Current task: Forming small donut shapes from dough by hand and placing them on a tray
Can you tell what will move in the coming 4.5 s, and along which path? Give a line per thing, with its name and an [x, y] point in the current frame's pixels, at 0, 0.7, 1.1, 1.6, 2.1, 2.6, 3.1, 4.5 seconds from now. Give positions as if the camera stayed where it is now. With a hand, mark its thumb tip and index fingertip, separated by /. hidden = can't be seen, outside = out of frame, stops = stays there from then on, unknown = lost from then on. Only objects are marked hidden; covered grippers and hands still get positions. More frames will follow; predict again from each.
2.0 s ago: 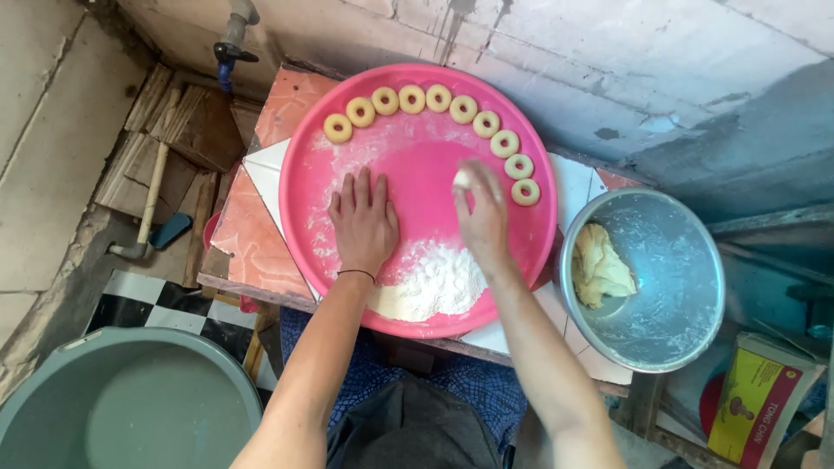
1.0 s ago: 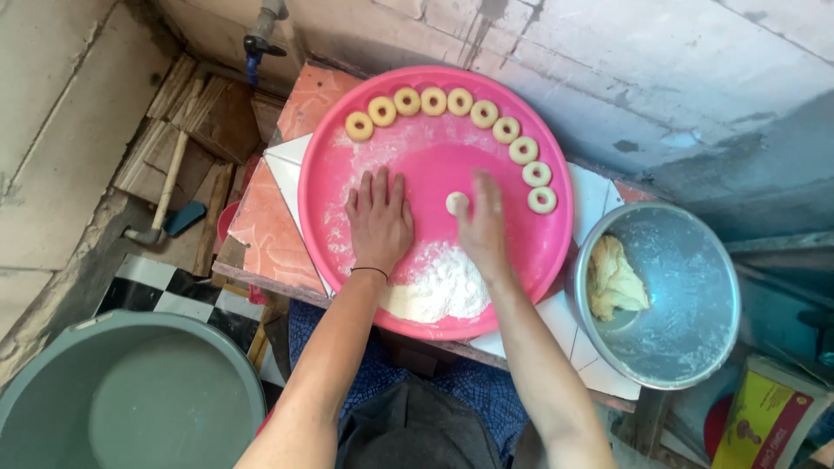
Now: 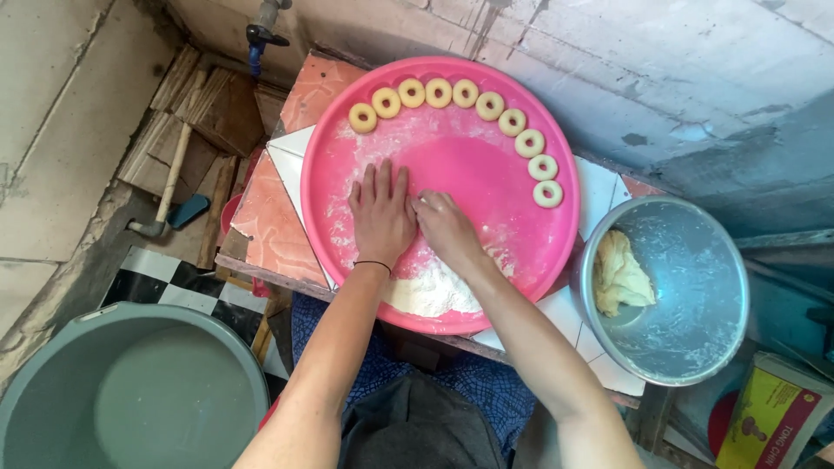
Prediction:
small piece of pale dough: [462, 193] [446, 207] [494, 265] [440, 293] [428, 284] [434, 300] [440, 315] [447, 329]
left hand: [408, 197]/[404, 168] [406, 198]/[404, 170] [395, 206]/[391, 180] [451, 263]/[464, 258] [434, 244]/[444, 254] [441, 240]/[459, 215] [426, 254]/[471, 231] [410, 294]/[452, 264]
right hand: [414, 218]/[411, 208] [436, 208]/[433, 195] [508, 246]/[487, 220] [581, 278]/[553, 228] [523, 285]/[521, 255] [438, 282]/[448, 237] [409, 332]/[419, 268] [431, 354]/[445, 273]

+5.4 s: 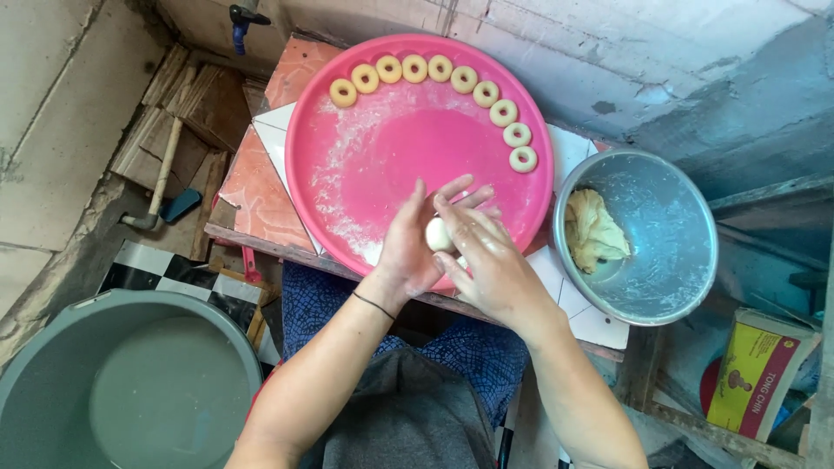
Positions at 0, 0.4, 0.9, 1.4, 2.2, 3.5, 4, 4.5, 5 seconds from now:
left hand: [416, 181]/[469, 175] [420, 182]/[471, 173] [422, 183]/[477, 178] [411, 181]/[452, 167] [445, 237]/[443, 219] [434, 229]/[436, 216] [430, 231]/[432, 215] [438, 238]/[440, 221] [441, 243]/[441, 229]
right hand: [436, 252]/[436, 202] [436, 258]/[439, 207] [431, 260]/[435, 215] [470, 236]/[469, 215] [456, 234]/[454, 211] [447, 225]/[443, 219] [466, 249]/[465, 223] [440, 243]/[445, 235] [444, 249]/[445, 240]

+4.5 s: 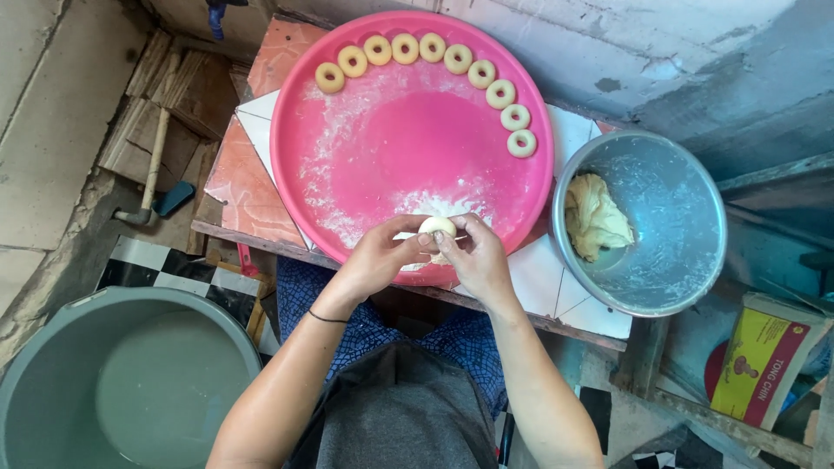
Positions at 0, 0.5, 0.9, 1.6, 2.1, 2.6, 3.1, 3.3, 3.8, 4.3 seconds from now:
small piece of pale dough: [438, 231] [441, 233] [438, 235] [433, 231] [432, 233] [402, 223] [406, 228] [407, 229] [436, 236] [432, 230]
left hand: [431, 233]/[434, 214] [435, 238]/[435, 222] [441, 248]/[438, 224] [421, 220]/[435, 227] [418, 215]/[442, 221] [386, 190]/[418, 197] [396, 195]/[421, 203] [395, 196]/[415, 210] [426, 219]/[438, 213] [437, 232]/[437, 213]
right hand: [435, 236]/[441, 227] [440, 242]/[441, 233] [443, 246]/[447, 224] [442, 234]/[444, 213] [440, 235]/[443, 212] [463, 240]/[464, 230] [404, 256]/[402, 231] [413, 267]/[398, 234] [423, 258]/[427, 229] [438, 234]/[437, 213]

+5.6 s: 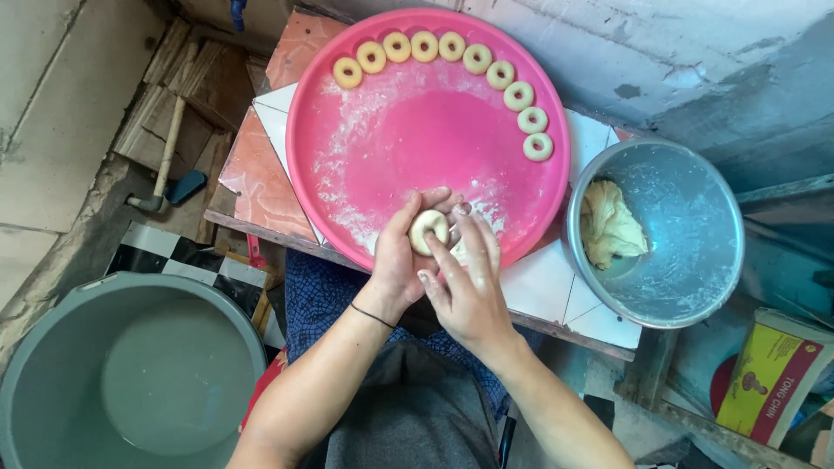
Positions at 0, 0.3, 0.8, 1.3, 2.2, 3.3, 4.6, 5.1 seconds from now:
small piece of pale dough: [429, 232] [433, 239] [442, 234] [451, 236] [494, 246] [442, 249] hidden hidden
left hand: [415, 196]/[446, 193] [424, 203]/[449, 202] [431, 207]/[460, 197] [454, 240]/[453, 209] [498, 279]/[506, 213] [434, 204]/[465, 227] [394, 209]/[443, 179] [405, 207]/[449, 180]
right hand: [421, 266]/[428, 234] [426, 258]/[434, 241] [439, 247]/[452, 227] [457, 242]/[460, 213] [511, 243]/[511, 214] [431, 292]/[438, 254] [384, 319]/[392, 229] [389, 301]/[410, 217]

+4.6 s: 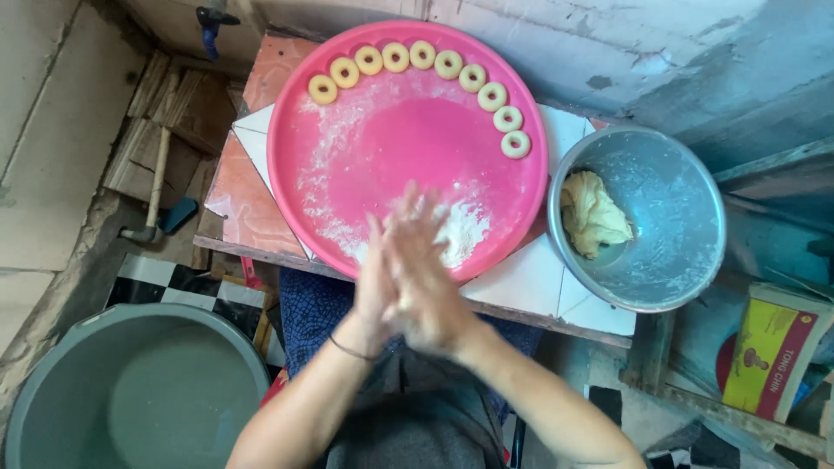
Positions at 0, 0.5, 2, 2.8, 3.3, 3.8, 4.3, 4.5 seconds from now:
small piece of pale dough: hidden hidden [420, 286] [440, 285] [422, 272] [414, 279] [410, 283] [409, 296]
left hand: [376, 219]/[422, 185] [386, 216]/[429, 186] [409, 235]/[440, 203] [416, 232]/[441, 219] [415, 229]/[448, 208] [412, 223]/[438, 197] [417, 214]/[439, 198] [409, 215]/[432, 183]
right hand: [374, 328]/[375, 239] [378, 310]/[393, 225] [396, 300]/[410, 217] [418, 276]/[426, 203] [440, 258]/[447, 177] [401, 292]/[410, 210] [405, 304]/[409, 209] [420, 298]/[437, 194]

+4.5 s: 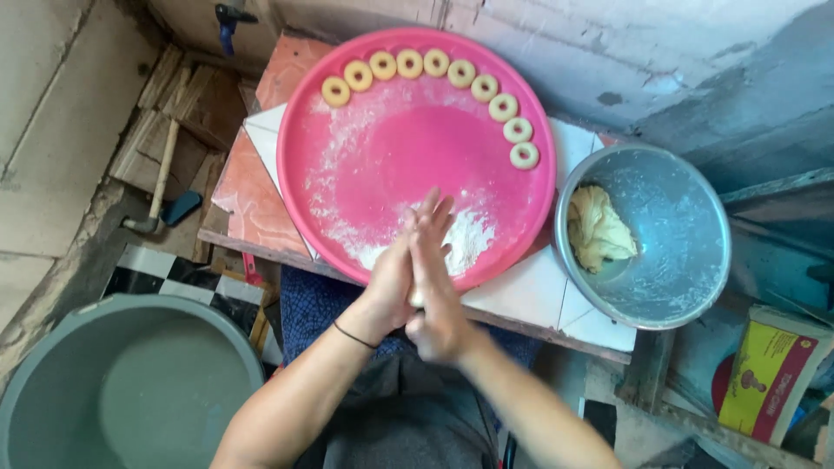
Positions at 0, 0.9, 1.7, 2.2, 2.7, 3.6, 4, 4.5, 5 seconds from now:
small piece of pale dough: [417, 297] [445, 282] [439, 281] [426, 281] [442, 279] [428, 284] [446, 279] [448, 283] [450, 288]
left hand: [421, 216]/[445, 184] [434, 223]/[453, 199] [428, 216]/[443, 186] [428, 203]/[449, 174] [437, 221]/[444, 188] [434, 221]/[459, 200] [433, 221]/[463, 204] [422, 226]/[458, 207] [446, 244]/[486, 238]
right hand: [430, 300]/[452, 196] [447, 243]/[490, 171] [479, 239]/[502, 166] [435, 314]/[439, 212] [483, 273]/[478, 181] [438, 306]/[446, 214] [439, 280]/[449, 199] [381, 312]/[393, 241] [414, 297]/[414, 232]

